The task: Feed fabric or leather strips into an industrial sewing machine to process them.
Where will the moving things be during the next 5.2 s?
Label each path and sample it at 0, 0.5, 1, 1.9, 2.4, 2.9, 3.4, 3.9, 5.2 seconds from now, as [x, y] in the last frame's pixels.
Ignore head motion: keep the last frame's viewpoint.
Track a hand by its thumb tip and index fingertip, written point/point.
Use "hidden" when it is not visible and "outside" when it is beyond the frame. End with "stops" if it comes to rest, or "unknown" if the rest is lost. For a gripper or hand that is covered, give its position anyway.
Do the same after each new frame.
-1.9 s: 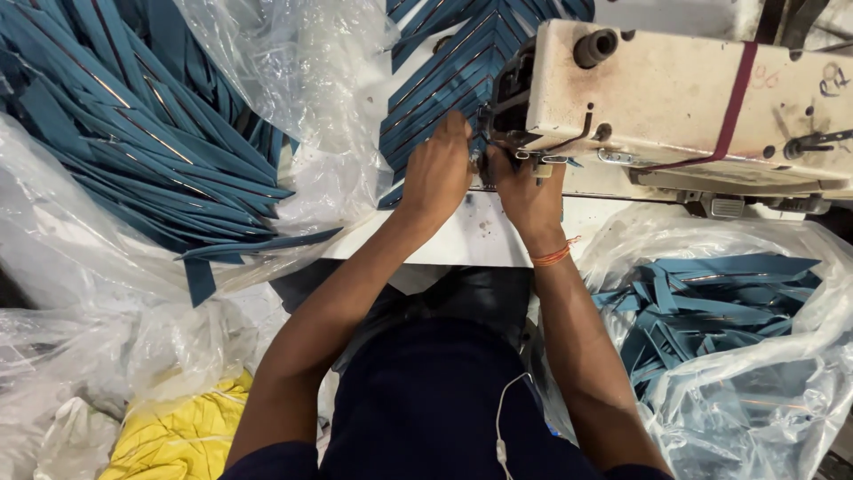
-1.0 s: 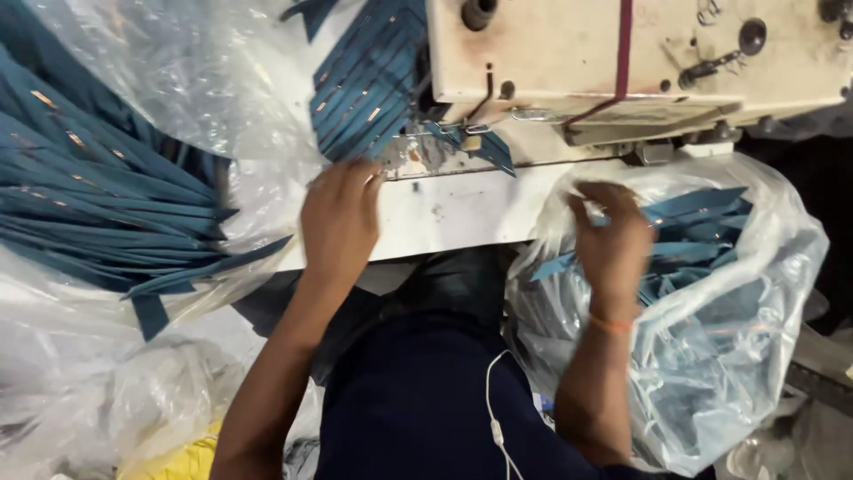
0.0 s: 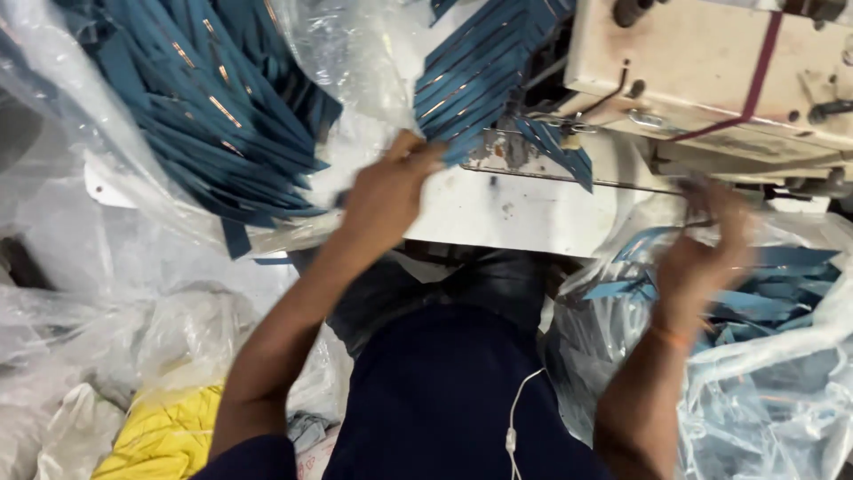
chevron chain of sewn blue strips: [486, 67] [486, 67] [483, 60] [478, 55] stops
blue fabric strip: [380, 180] [443, 157] [443, 157] [438, 136] [442, 141] [442, 141] [442, 141] [442, 141] hidden
blue fabric strip: [666, 232] [558, 176] [556, 176] [545, 162] [545, 162] [545, 162] [545, 162] [545, 162] hidden
blue fabric strip: hidden [597, 259] [597, 259] [563, 233] [557, 250] [484, 237] [521, 201] [516, 195] [541, 158]
blue fabric strip: hidden hidden hidden hidden hidden hidden hidden [236, 111] [439, 148]
left hand: [434, 172]/[448, 146] [482, 144]/[491, 128] [477, 145]/[491, 117] [475, 158]/[478, 131] [527, 240]/[524, 226] [490, 243]/[498, 224] [330, 186]/[339, 164] [278, 148]/[279, 140] [479, 136]/[492, 110]
right hand: [700, 212]/[701, 187] [525, 138]/[528, 133] [520, 133]/[522, 127] [558, 211]/[593, 192] [552, 247]/[560, 242] [505, 257]/[513, 246] [531, 223]/[528, 202] [519, 203]/[518, 186] [517, 131]/[521, 123]

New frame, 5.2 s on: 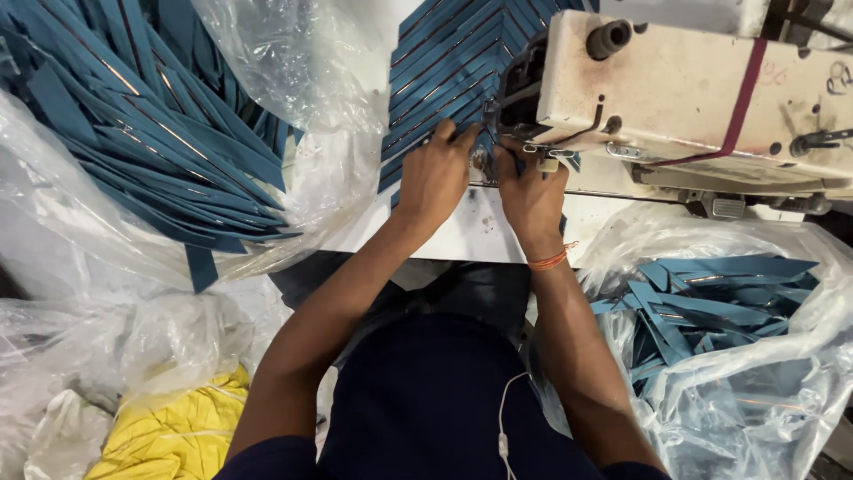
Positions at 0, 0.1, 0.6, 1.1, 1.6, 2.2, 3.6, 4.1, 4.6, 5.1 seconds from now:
chevron chain of sewn blue strips: [460, 67] [462, 66] [462, 52] [480, 53] [480, 53] [480, 53] [469, 52] [466, 49] [474, 32] [477, 23]
blue fabric strip: [526, 173] [525, 172] [526, 153] [533, 179] [533, 179] [533, 179] hidden hidden hidden hidden
blue fabric strip: hidden hidden hidden [214, 148] [230, 135] [414, 162] [418, 181] [423, 172] [419, 156] [428, 157]
blue fabric strip: hidden hidden hidden [654, 276] [722, 283] [580, 214] [536, 172] [530, 166] [517, 166] [526, 176]
left hand: [461, 153]/[473, 126] [460, 151]/[473, 124] [464, 150]/[471, 113] [255, 193]/[264, 163] [256, 184]/[266, 164] [429, 185]/[433, 168] [464, 154]/[466, 139] [471, 133]/[466, 124] [467, 160]/[460, 140] [461, 171]/[467, 148]
right hand: [500, 150]/[504, 142] [501, 149]/[502, 141] [502, 142]/[507, 143] [633, 275]/[661, 265] [713, 276]/[723, 277] [563, 233]/[573, 200] [503, 148]/[505, 143] [503, 139]/[506, 138] [512, 178]/[527, 155] [517, 186]/[533, 162]

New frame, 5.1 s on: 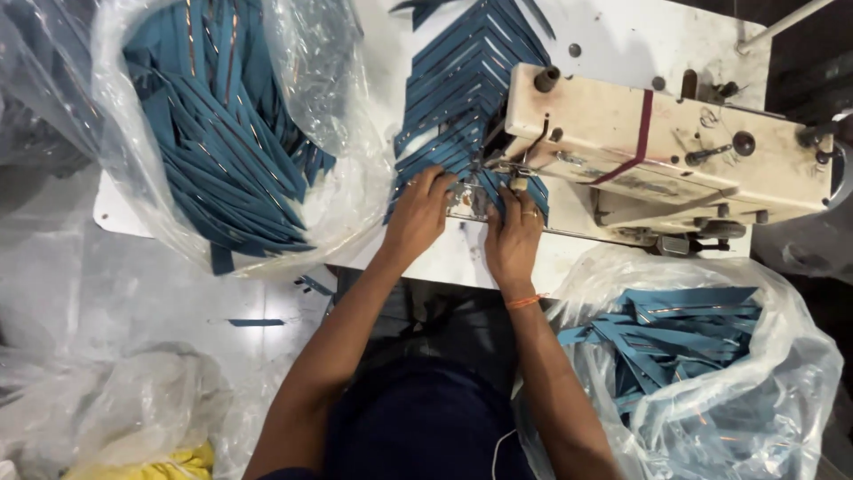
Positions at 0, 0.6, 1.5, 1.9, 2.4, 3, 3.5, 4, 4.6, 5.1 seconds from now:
chevron chain of sewn blue strips: [460, 100] [560, 193] stops
blue fabric strip: [420, 184] [420, 186] [424, 182] [422, 185] [422, 181] [432, 176] [416, 169] [413, 173] [410, 169] [392, 156]
blue fabric strip: [498, 197] [498, 197] [499, 196] [495, 197] [499, 190] [509, 190] [561, 231] stops
left hand: [447, 197]/[452, 177] [449, 198]/[452, 181] [437, 198]/[452, 183] [443, 198]/[452, 186] [434, 200]/[453, 181] [442, 194]/[460, 178] [433, 194]/[436, 193] [408, 188]/[407, 182] [403, 180]/[404, 171] [389, 167]/[394, 157]
right hand: [492, 209]/[504, 189] [493, 212]/[503, 191] [493, 210]/[505, 190] [492, 210]/[503, 188] [495, 202]/[505, 190] [503, 202]/[514, 187] [559, 308]/[566, 294] outside/[568, 469] [526, 457]/[541, 453] [537, 447]/[538, 438]

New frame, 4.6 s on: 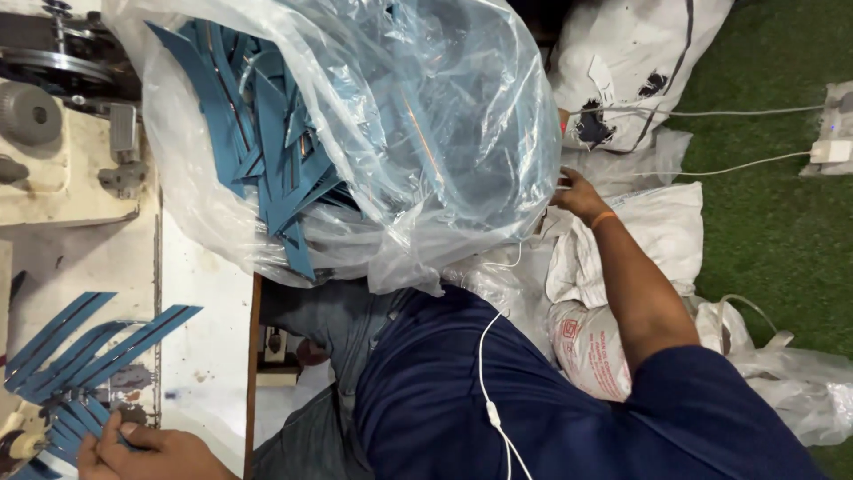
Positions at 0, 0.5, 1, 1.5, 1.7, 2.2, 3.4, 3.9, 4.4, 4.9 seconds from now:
blue fabric strip: [113, 429] [100, 447] [79, 449] [75, 449] [75, 450] [74, 452] [71, 449] [72, 443] [66, 441] [74, 435]
left hand: [125, 441]/[120, 430] [113, 450]/[106, 437] [95, 454]/[90, 443] [92, 457]/[87, 445] [94, 459]/[86, 447] [94, 462]/[87, 449] [91, 458]/[87, 445] [88, 453]/[89, 440] stops
right hand: [545, 200]/[553, 171] [535, 189]/[532, 176] [529, 193]/[527, 180] [522, 195]/[520, 177] [522, 198]/[520, 175] [520, 191]/[521, 175] [523, 193]/[521, 175] [525, 200]/[523, 177] [526, 203]/[522, 180] [533, 191]/[523, 181]

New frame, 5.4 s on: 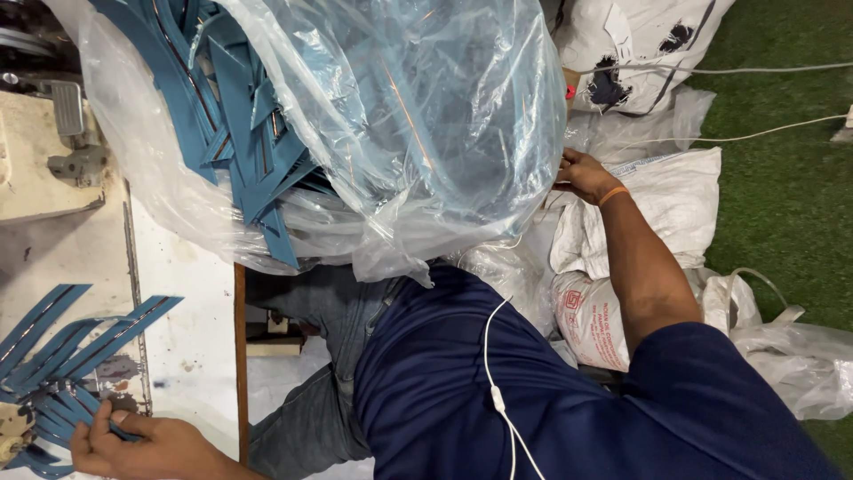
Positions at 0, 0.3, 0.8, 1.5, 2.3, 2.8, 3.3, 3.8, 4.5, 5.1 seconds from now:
clear plastic bag of blue strips: [331, 131] [331, 131] [331, 131] [331, 131] [320, 81] [358, 93] [366, 97] [369, 96] [367, 90] [228, 170]
tangled bunch of blue strips: [237, 113] [237, 113] [237, 113] [237, 113] [237, 113] [237, 113] [237, 113] [361, 89] [366, 69] [298, 73]
blue fabric strip: [107, 419] [106, 421] [122, 419] [131, 363] [140, 394] stops
left hand: [120, 432]/[118, 416] [120, 434]/[118, 418] [127, 423]/[130, 413] [150, 358]/[136, 348] [384, 230]/[374, 190] [355, 244]/[360, 234] [362, 231]/[370, 228] [371, 267]/[349, 227] [391, 237]/[349, 203] [349, 312]/[258, 326]
right hand: [549, 171]/[543, 152] [549, 161]/[542, 152] [590, 125]/[585, 124] [286, 149]/[270, 113] [511, 42]/[493, 26] [423, 194]/[419, 167] [559, 42]/[554, 1] [523, 158]/outside [496, 110]/outside [361, 96]/[391, 70]

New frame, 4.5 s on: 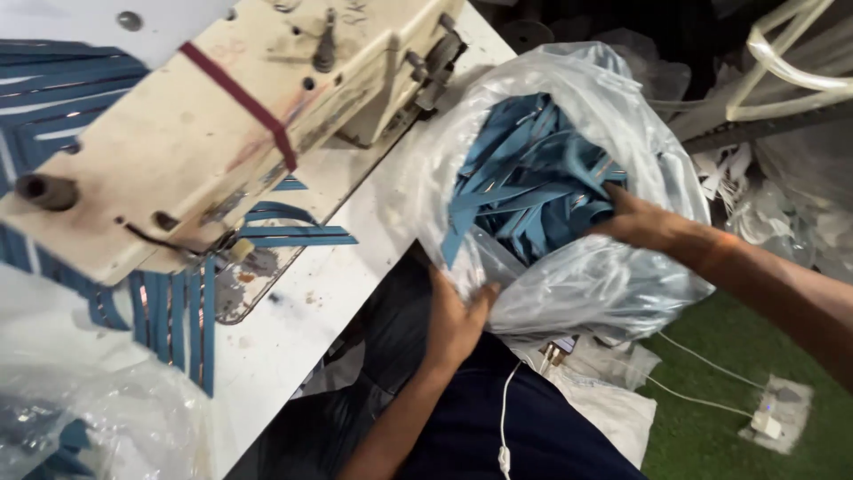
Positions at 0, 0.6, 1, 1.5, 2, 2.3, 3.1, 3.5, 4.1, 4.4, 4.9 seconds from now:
clear plastic bag of blue strips: [560, 193] [589, 197] [584, 205] [598, 198] [598, 198] [598, 198] [553, 208] [552, 203] [589, 203] [552, 190] [552, 190]
tangled bunch of blue strips: [533, 180] [551, 166] [552, 170] [519, 165] [501, 175] [520, 191] [520, 191] [520, 191] [521, 180] [511, 195] [507, 189]
left hand: [494, 286]/[458, 249] [523, 313]/[505, 289] [520, 323]/[505, 304] [507, 233]/[408, 164] [450, 203]/[381, 173] [487, 311]/[465, 279] [529, 369]/[558, 358] [511, 359]/[515, 335] [426, 294]/[415, 286] [366, 331]/[359, 326] outside
right hand: [582, 242]/[590, 182] [555, 195]/[558, 190] [559, 186]/[536, 159] [528, 187]/[560, 132] [527, 260]/[500, 203] [603, 316]/[567, 275] [698, 187]/[701, 189] [686, 248]/[704, 218] [456, 255]/[407, 229] [465, 254]/[432, 228] unknown

